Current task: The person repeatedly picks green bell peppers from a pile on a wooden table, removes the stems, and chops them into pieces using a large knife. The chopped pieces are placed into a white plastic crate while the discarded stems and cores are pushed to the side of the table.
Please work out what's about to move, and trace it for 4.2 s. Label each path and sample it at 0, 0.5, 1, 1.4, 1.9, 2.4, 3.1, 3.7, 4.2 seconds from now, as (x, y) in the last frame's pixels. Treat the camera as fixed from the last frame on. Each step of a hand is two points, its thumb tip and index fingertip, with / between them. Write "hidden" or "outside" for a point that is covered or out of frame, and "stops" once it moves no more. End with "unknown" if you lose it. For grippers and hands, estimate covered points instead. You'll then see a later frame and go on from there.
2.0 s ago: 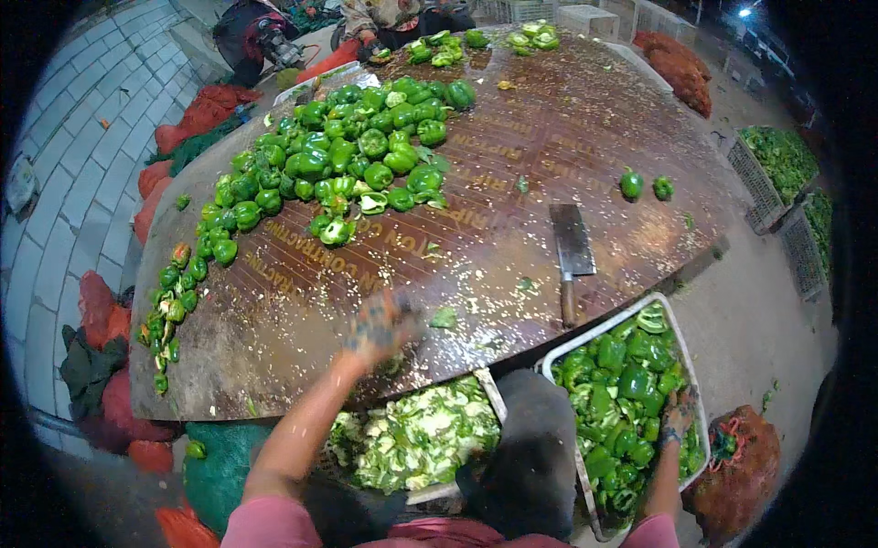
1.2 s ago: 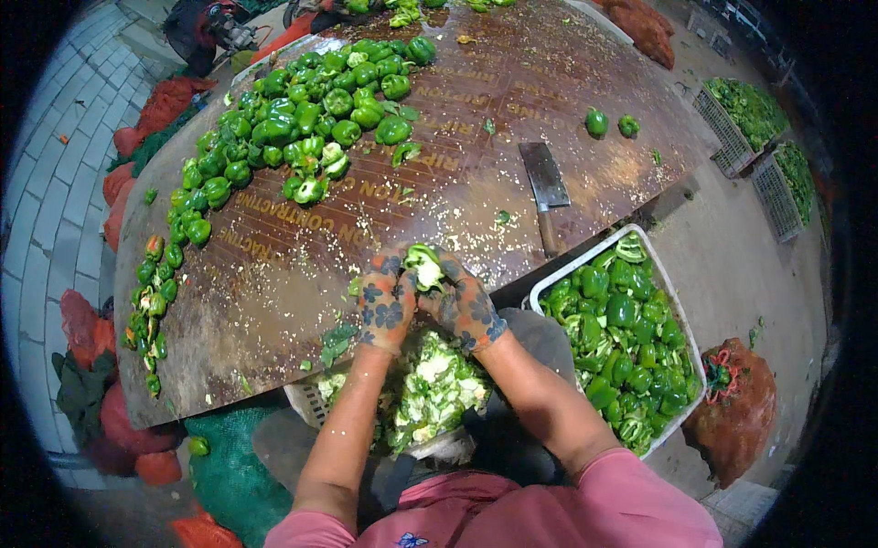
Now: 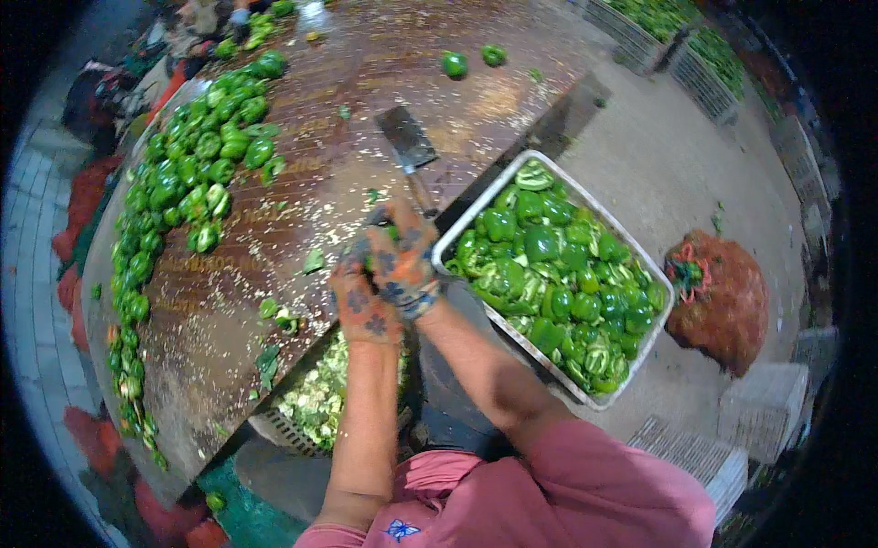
small green pepper piece: (273, 169) (273, 169) (286, 173) (361, 231) (290, 283) hidden hidden hidden hidden
round green pepper half: (259, 152) (259, 152) (259, 152) (259, 152) (259, 152) (250, 150) (318, 280) hidden hidden
cut green pepper with pale core: (204, 237) (204, 237) (204, 237) (204, 237) (204, 237) (204, 237) (204, 237) (204, 237) (248, 250)
left hand: (351, 259)/(362, 240) (378, 268)/(391, 265) (288, 180)/(280, 168) (365, 249)/(359, 226) (297, 276)/(305, 268) (277, 157)/(263, 145) (335, 279)/(313, 251) (332, 304)/(334, 284) (269, 258)/(258, 241)
right hand: (362, 243)/(372, 230) (485, 197)/(479, 182) (534, 219)/(540, 202) (375, 247)/(363, 230) (370, 355)/(354, 317) (565, 250)/(568, 236) (358, 289)/(351, 264) (524, 256)/(532, 237) (369, 241)/(362, 234)

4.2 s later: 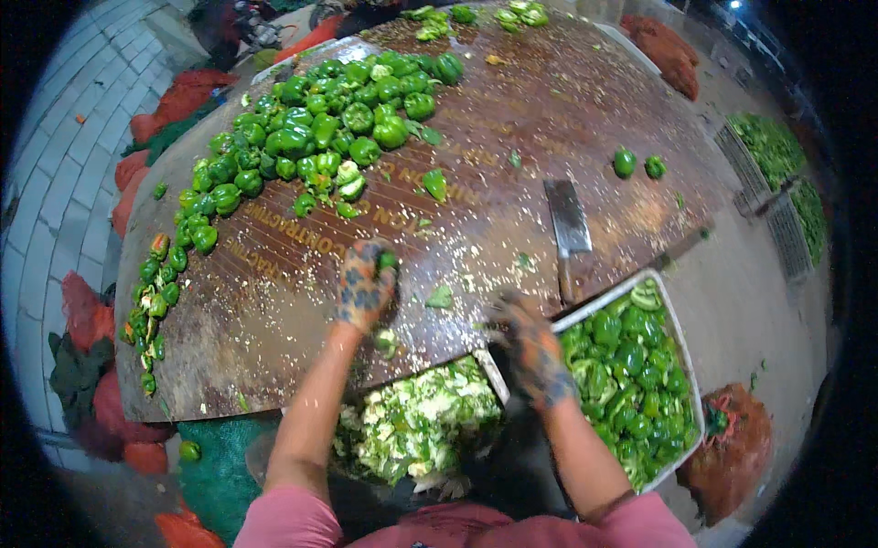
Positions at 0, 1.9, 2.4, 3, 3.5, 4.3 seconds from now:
cut green pepper with pale core: (386, 260) (491, 411) hidden hidden hidden hidden
yellowish green pepper half: (318, 184) (318, 184) (318, 184) (362, 255) (538, 369) (695, 343)
left hand: (390, 270)/(384, 247) (481, 400)/(482, 374) (374, 283)/(362, 262) (362, 251)/(362, 239) (487, 363)/(494, 333) (577, 349)/(581, 328)
right hand: (515, 309)/(503, 295) (477, 383)/(469, 357) (649, 372)/(668, 359) (502, 305)/(490, 291) (497, 356)/(518, 318) (670, 338)/(676, 323)

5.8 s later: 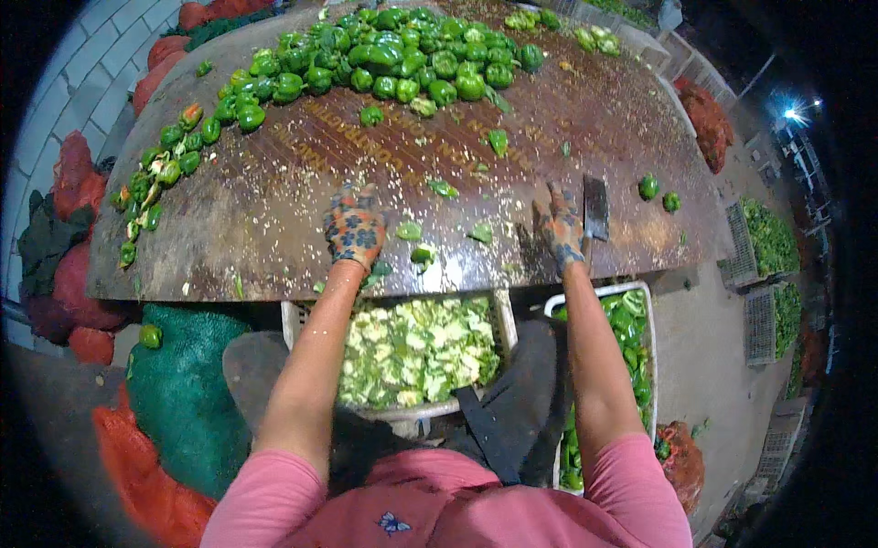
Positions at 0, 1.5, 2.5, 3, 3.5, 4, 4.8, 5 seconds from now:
cleaver with wooden handle: (594, 216) (589, 220) (576, 81) (510, 50) (510, 71) (501, 105) (488, 104) (546, 158)
light green bell pepper: hidden hidden (500, 75) (500, 75) (497, 100) (463, 147) (500, 224) (500, 224)
large dark green bell pepper: (530, 58) (530, 58) (530, 58) (517, 78) (524, 102) (500, 140) (456, 150) (456, 150)
long green bell pepper: hidden hidden hidden hidden (480, 87) (458, 121) (407, 133) (407, 133)
heap of green bell peppers: (391, 58) (391, 58) (391, 58) (430, 111) (437, 133) (417, 154) (349, 129) (349, 129)
left hand: (379, 219)/(371, 196) (360, 315)/(352, 301) (456, 13)/(452, 7) (455, 28)/(453, 30) (440, 55)/(446, 54) (438, 71)/(438, 72) (415, 283)/(436, 262) (414, 254)/(428, 227)
right hand: (541, 216)/(553, 189) (598, 283)/(605, 272) (578, 88)/(582, 91) (531, 59)/(533, 61) (524, 71)/(521, 71) (509, 111)/(511, 111) (488, 136)/(494, 123) (529, 189)/(534, 188)

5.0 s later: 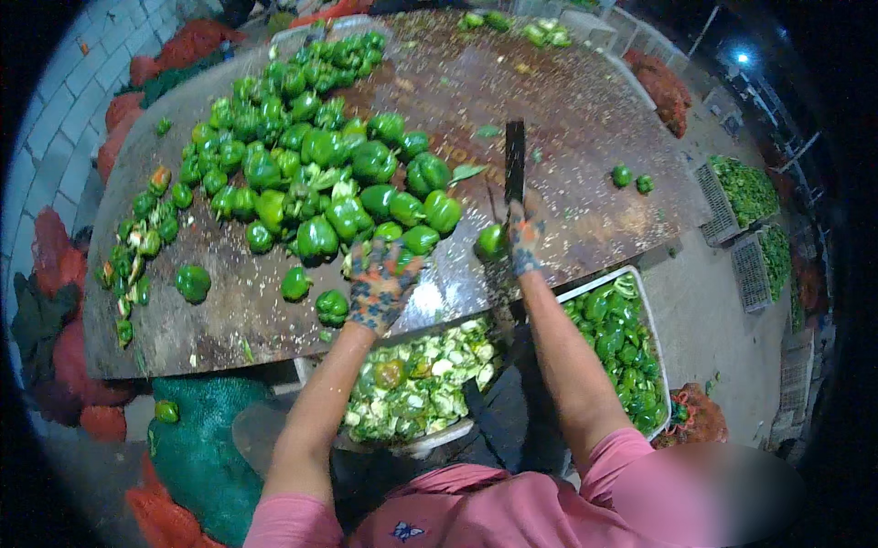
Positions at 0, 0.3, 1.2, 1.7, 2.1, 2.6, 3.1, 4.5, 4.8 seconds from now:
cleaver with wooden handle: (514, 167) (513, 211) (503, 231) (486, 240) (498, 218) (495, 213) (458, 220) (448, 165) (479, 153)
light green bell pepper: (491, 242) (491, 242) (491, 242) (487, 253) (494, 248) (519, 205) (541, 205) (541, 205) hidden
large dark green bell pepper: (427, 174) (427, 174) (427, 174) (427, 174) (427, 174) (427, 174) (427, 174) (449, 184) (455, 187)
bright green bell pepper: (440, 211) (440, 211) (440, 211) (440, 211) (440, 211) (440, 211) (443, 224) (469, 221) (469, 221)
left hand: (407, 288)/(416, 260) (404, 294)/(409, 270) (477, 248)/(476, 224) (448, 266)/(443, 243) (460, 260)/(451, 237) (477, 223)/(467, 201) (433, 226)/(430, 201) (440, 195)/(433, 176) (434, 242)/(429, 224)
right hand: (504, 202)/(509, 199) (478, 230)/(475, 234) (490, 230)/(485, 230) (478, 257)/(476, 254) (514, 270)/(515, 268) (510, 240)/(512, 238) (480, 252)/(482, 248) (464, 198)/(467, 193) (493, 188)/(495, 184)

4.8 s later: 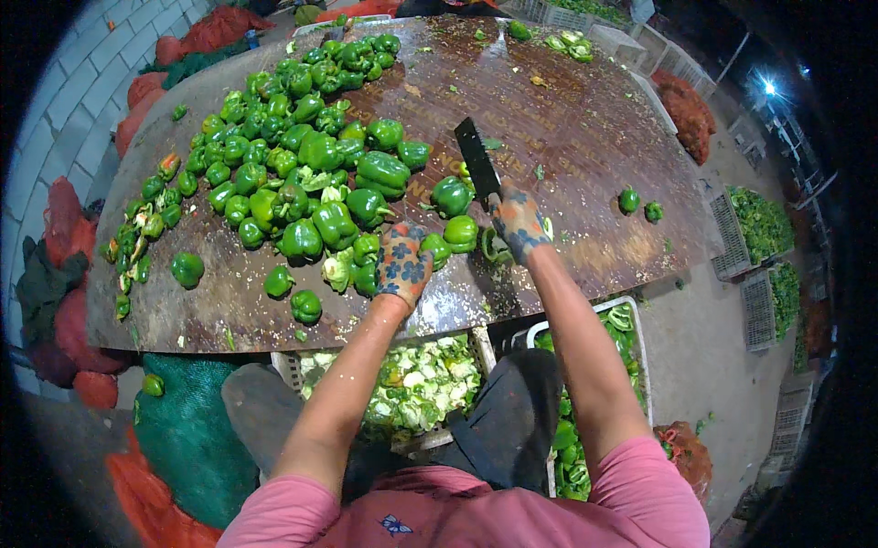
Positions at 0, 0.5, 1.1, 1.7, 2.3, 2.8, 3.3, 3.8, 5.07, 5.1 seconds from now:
cleaver with wooden handle: (479, 164) (461, 233) (454, 237) (450, 227) (463, 229) (452, 247) (430, 232) (376, 174) (401, 271) (399, 267)
small green bell pepper: (434, 251) (405, 248) (405, 248) (405, 248) hidden hidden hidden hidden hidden hidden
small dark green bell pepper: (366, 277) (371, 280) (407, 266) (427, 268) (433, 243) (421, 258) hidden hidden hidden hidden
small green bell pepper: (366, 248) (366, 248) (366, 248) (366, 248) (366, 248) (366, 248) (390, 258) (371, 265) hidden hidden
small round green bell pepper: (306, 307) (306, 307) (306, 307) (306, 307) (306, 307) (306, 307) (306, 307) (306, 307) (397, 283) (396, 279)
left hand: (423, 251)/(420, 233) (371, 289)/(361, 267) (412, 269)/(394, 245) (433, 273)/(417, 249) (439, 255)/(421, 231) (409, 258)/(396, 238) (395, 269)/(385, 249) (381, 275)/(375, 262) (391, 294)/(387, 297) (392, 294)/(387, 296)
right hand: (489, 202)/(494, 198) (468, 274)/(475, 260) (469, 268)/(473, 268) (469, 255)/(475, 253) (490, 259)/(487, 258) (474, 282)/(480, 283) (447, 275)/(453, 270) (405, 220)/(411, 215) (435, 300)/(435, 293) (434, 298)/(434, 291)

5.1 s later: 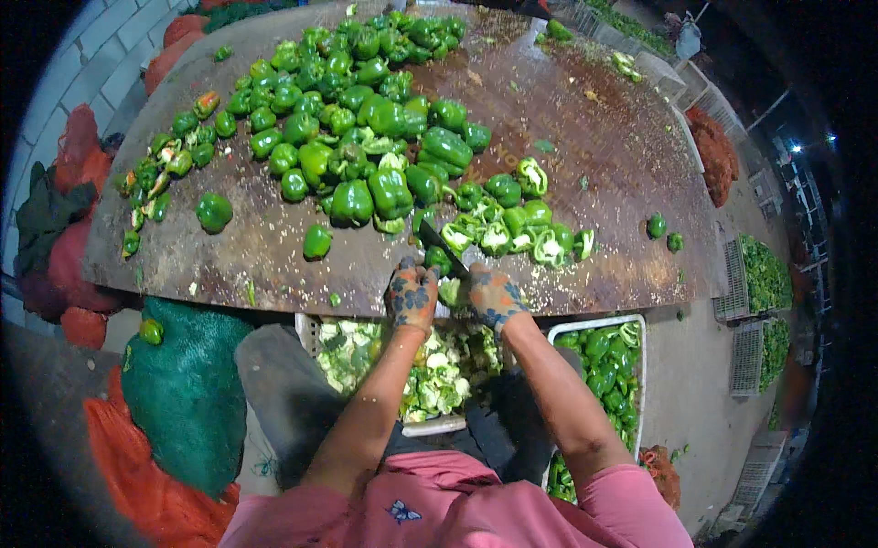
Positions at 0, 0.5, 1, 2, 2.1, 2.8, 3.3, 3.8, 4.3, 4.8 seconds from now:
cleaver with wooden handle: (443, 249) (458, 118) (444, 153) (444, 152) (451, 160) (460, 116) (486, 154) (492, 175) (439, 165) (418, 183)
blocky green bell pepper: (390, 192) (390, 192) (394, 190) (394, 191) (397, 192) (411, 202) (415, 205) (420, 210) (423, 208) (406, 195)
left hand: (430, 274)/(423, 275) (401, 236)/(392, 217) (394, 196)/(390, 176) (395, 217)/(393, 182) (396, 217)/(394, 182) (410, 225)/(406, 196) (411, 226)/(401, 188) (414, 228)/(408, 193) (418, 228)/(410, 191) (411, 224)/(400, 197)
right hand: (473, 285)/(472, 279) (476, 151)/(485, 155) (479, 170)/(480, 167) (465, 172)/(465, 159) (470, 175)/(471, 164) (460, 136)/(466, 141) (497, 188)/(505, 190) (507, 205)/(514, 196) (455, 195)/(462, 194) (444, 219)/(448, 215)

